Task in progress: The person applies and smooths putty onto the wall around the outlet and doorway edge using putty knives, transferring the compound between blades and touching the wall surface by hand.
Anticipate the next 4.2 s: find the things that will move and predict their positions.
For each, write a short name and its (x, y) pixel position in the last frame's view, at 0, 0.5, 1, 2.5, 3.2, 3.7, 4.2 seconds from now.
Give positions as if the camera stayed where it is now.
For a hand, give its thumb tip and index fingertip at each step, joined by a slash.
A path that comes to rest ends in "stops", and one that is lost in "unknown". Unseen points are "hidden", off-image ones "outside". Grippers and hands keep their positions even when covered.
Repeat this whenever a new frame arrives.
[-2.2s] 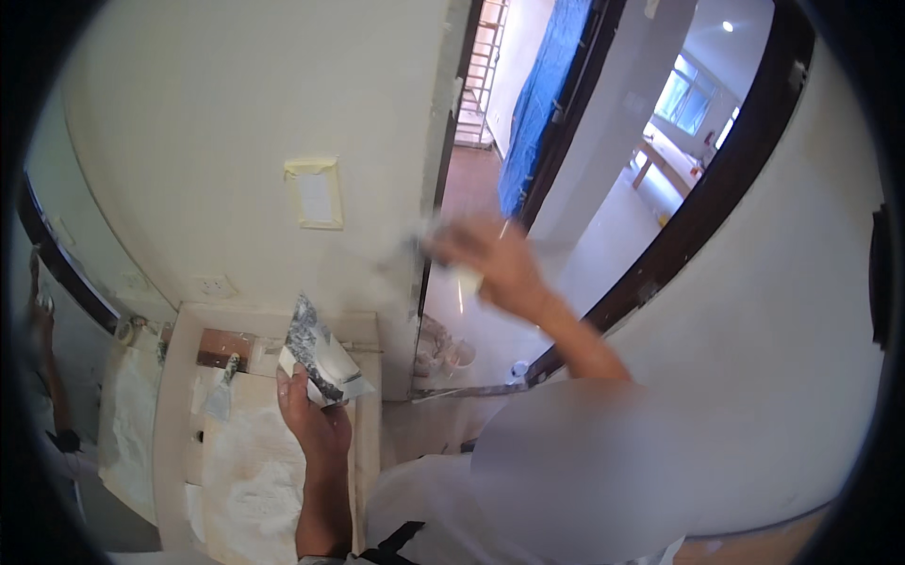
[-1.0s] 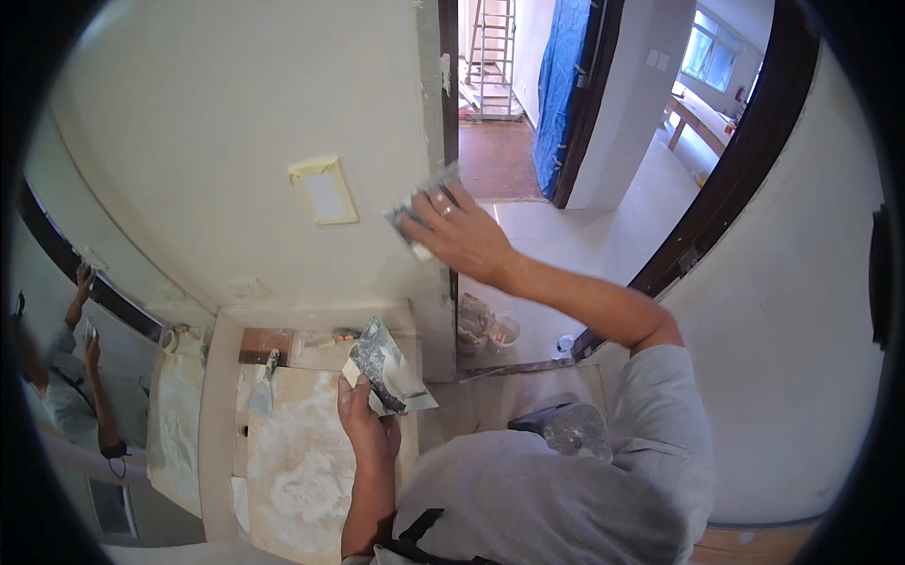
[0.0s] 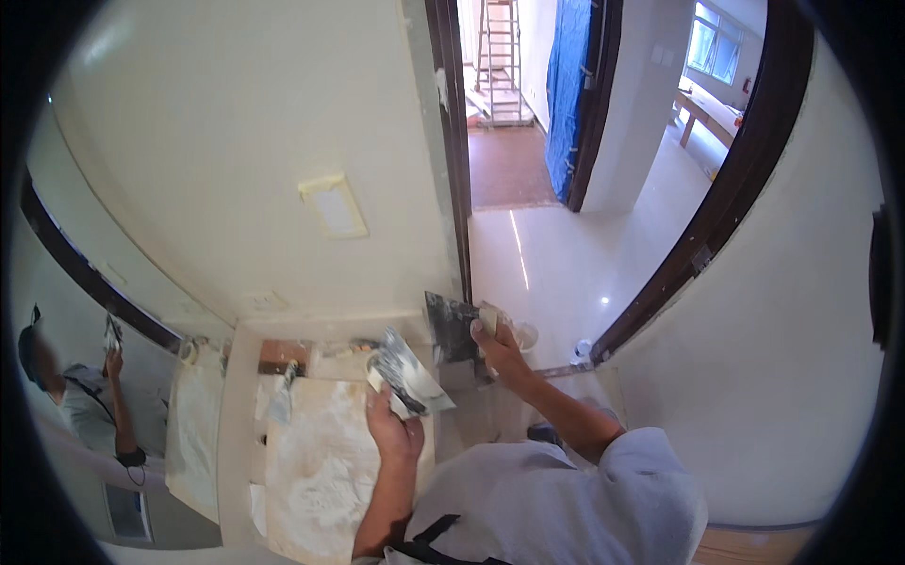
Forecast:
wide putty scraper loaded with putty: (406, 379) (409, 387) (393, 397) (386, 397) (371, 387) (378, 396) (378, 392)
wide metal putty scraper: (457, 325) (416, 280) hidden (429, 275) (435, 274) (387, 112) (446, 316)
left hand: (382, 383)/(380, 363) (389, 393)/(385, 370) (376, 405)/(371, 388) (365, 407)/(364, 388) (352, 397)/(350, 382) (357, 406)/(355, 389) (360, 401)/(357, 387)
right hand: (468, 331)/(460, 326) (432, 287)/(417, 270) unknown

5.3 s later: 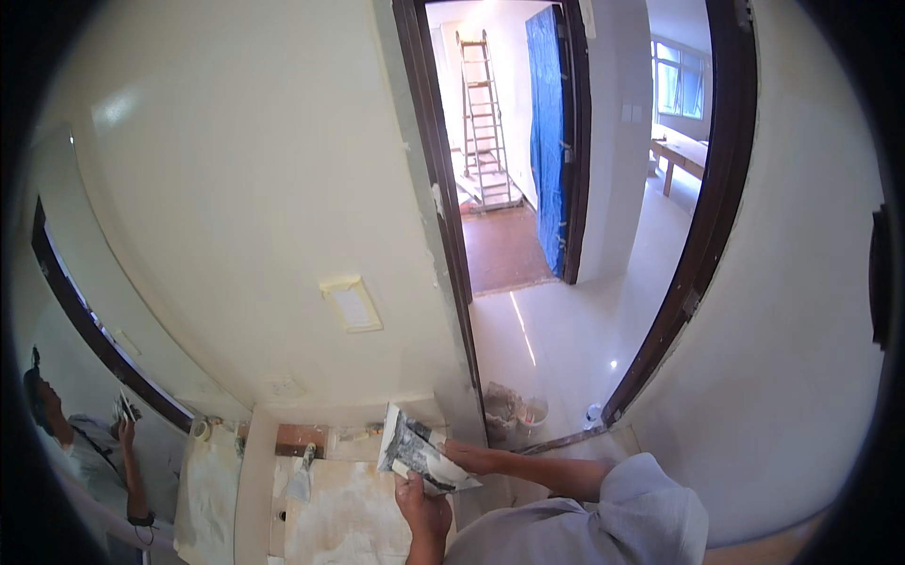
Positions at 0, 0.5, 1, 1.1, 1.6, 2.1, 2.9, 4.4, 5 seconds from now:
wide metal putty scraper: (400, 435) (395, 435) (390, 437) (391, 435) (390, 436) (389, 437) (381, 438) (398, 435) (388, 439)
right hand: (434, 438)/(422, 454) (431, 182)/(423, 164) (448, 160)/(405, 127) (446, 180)/(406, 146) (455, 301)/(434, 262) (475, 374)/(457, 341) (483, 431)/(454, 404) (479, 361)/(452, 332) (409, 16)/outside

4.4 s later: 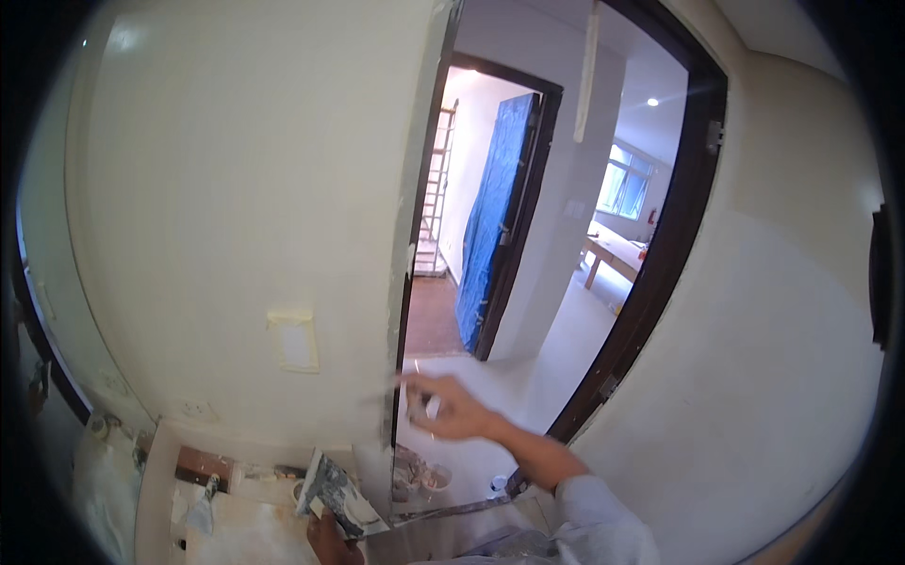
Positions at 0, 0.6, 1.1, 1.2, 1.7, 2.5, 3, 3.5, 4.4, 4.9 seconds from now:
left hand: (329, 511)/(330, 502) (322, 510)/(322, 506) (317, 511)/(322, 506) (320, 513)/(322, 506) (323, 517)/(318, 503) (316, 513)/(309, 499) (319, 515)/(312, 498) (317, 515)/(312, 500) (314, 517)/(308, 499) (318, 515)/(315, 502)
right hand: (414, 411)/(391, 379) (436, 75)/(438, 38) (444, 101)/(438, 49) (442, 121)/(435, 64) (449, 95)/(445, 54) (450, 214)/(429, 162) (469, 66)/(446, 17) (453, 223)/(400, 183) (417, 272)/(401, 195) (413, 370)/(384, 328)

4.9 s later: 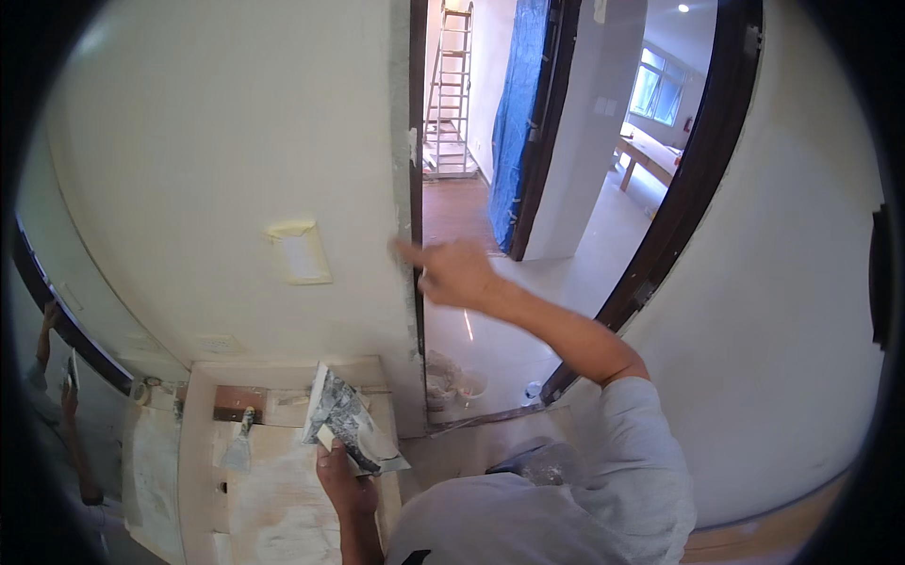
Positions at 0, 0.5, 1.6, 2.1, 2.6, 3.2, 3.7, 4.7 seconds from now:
wide putty scraper loaded with putty: (355, 428) (357, 429) (354, 432) (354, 435) (351, 434) (350, 433) (368, 437) (344, 446)
wide metal putty scraper: (321, 397) (328, 395) (323, 398) (325, 402) (321, 402) (323, 403) (332, 403) (372, 412)
left hand: (340, 441)/(338, 427) (338, 441)/(333, 421) (332, 441)/(329, 425) (334, 442)/(332, 428) (333, 443)/(330, 429) (333, 443)/(333, 428) (348, 442)/(351, 425) (318, 443)/(322, 436)
right hand: (434, 272)/(400, 228) (429, 71)/(373, 28) (452, 351)/(420, 333) (428, 381)/(407, 350) (429, 399)/(413, 365) (416, 388)/(405, 370) (377, 428)/(359, 419) (390, 443)/(367, 444)

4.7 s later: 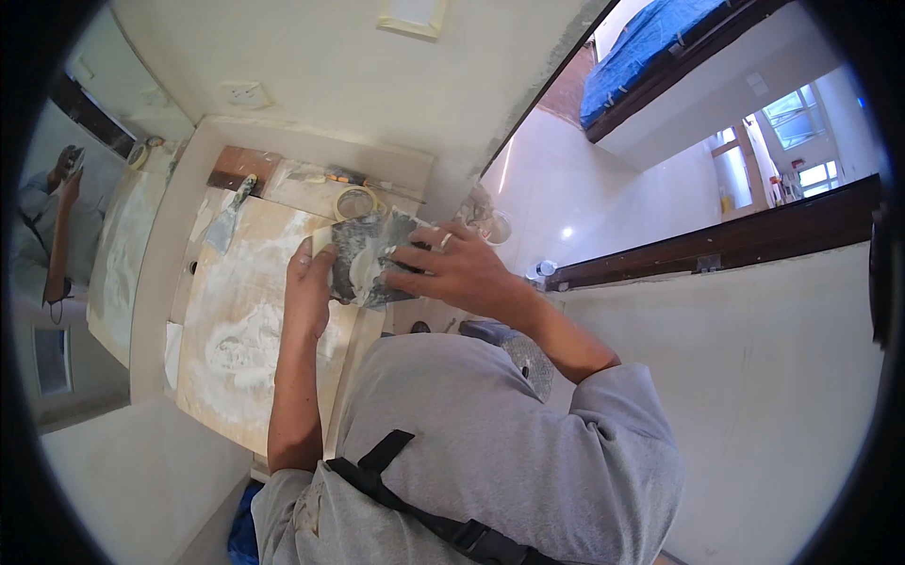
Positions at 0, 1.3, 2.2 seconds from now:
wide putty scraper loaded with putty: (359, 258) (347, 242) (367, 233)
wide metal putty scraper: (420, 233) (426, 250) (443, 264)
right hand: (424, 279)/(396, 272) (442, 262)/(433, 235) (485, 277)/(459, 256)

